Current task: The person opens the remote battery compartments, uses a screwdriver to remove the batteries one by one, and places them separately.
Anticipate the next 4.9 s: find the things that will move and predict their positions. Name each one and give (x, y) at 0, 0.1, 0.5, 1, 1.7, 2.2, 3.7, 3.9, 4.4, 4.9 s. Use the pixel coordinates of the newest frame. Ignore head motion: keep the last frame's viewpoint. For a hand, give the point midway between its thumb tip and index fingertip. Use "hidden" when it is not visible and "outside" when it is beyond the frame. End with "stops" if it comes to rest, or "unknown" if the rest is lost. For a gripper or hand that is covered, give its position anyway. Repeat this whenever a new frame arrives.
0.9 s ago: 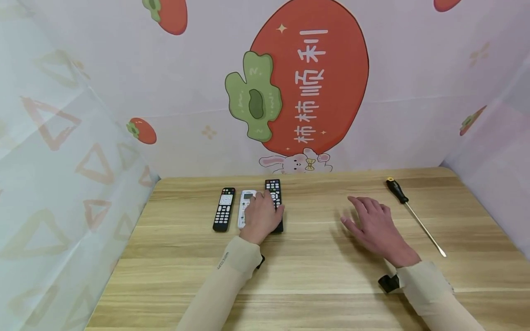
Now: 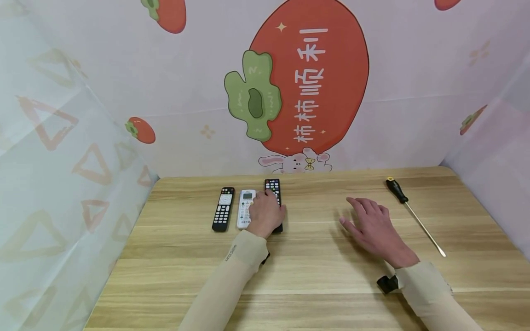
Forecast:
large black remote control: (274, 205) (274, 205) (274, 205) (277, 205) (297, 210) (306, 219) (310, 234) stops
left hand: (271, 198) (271, 198) (271, 198) (274, 200) (295, 208) (306, 219) (304, 236) (299, 235) (292, 237) (292, 237)

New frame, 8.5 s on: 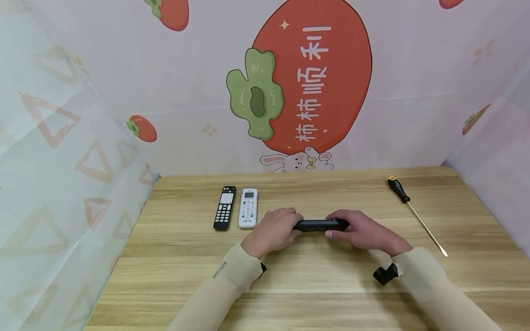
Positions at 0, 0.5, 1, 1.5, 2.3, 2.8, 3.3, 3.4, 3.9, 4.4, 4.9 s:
large black remote control: (316, 225) (316, 225) (316, 225) (316, 224) (317, 227) (318, 231) (316, 233) (315, 233) (313, 226) (309, 209) (304, 205)
left hand: (297, 231) (297, 231) (296, 231) (299, 226) (302, 230) (303, 237) (301, 238) (300, 238) (299, 232) (297, 219) (299, 214)
right hand: (322, 229) (322, 231) (322, 229) (322, 224) (323, 224) (321, 228) (321, 228) (321, 226) (334, 209) (342, 205) (341, 203)

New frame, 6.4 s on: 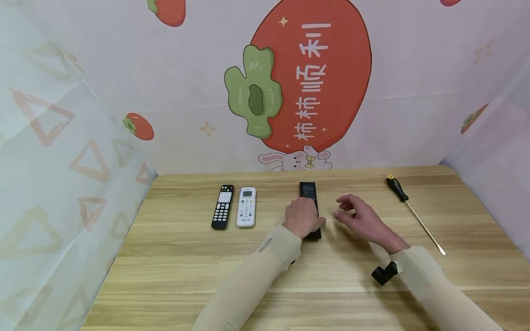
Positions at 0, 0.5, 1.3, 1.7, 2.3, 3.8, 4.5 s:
right hand: (334, 207) (333, 207) (332, 208) (331, 210) (324, 218) (312, 221) (310, 223)

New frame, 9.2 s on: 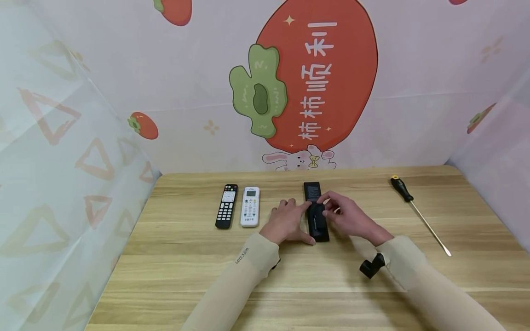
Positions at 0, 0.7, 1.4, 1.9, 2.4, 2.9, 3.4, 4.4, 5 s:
black battery cover: (319, 216) (346, 205) (366, 195) (372, 190) stops
right hand: (318, 209) (345, 196) (365, 189) (370, 183) (372, 180) (371, 180) (372, 180) (385, 183) (394, 179)

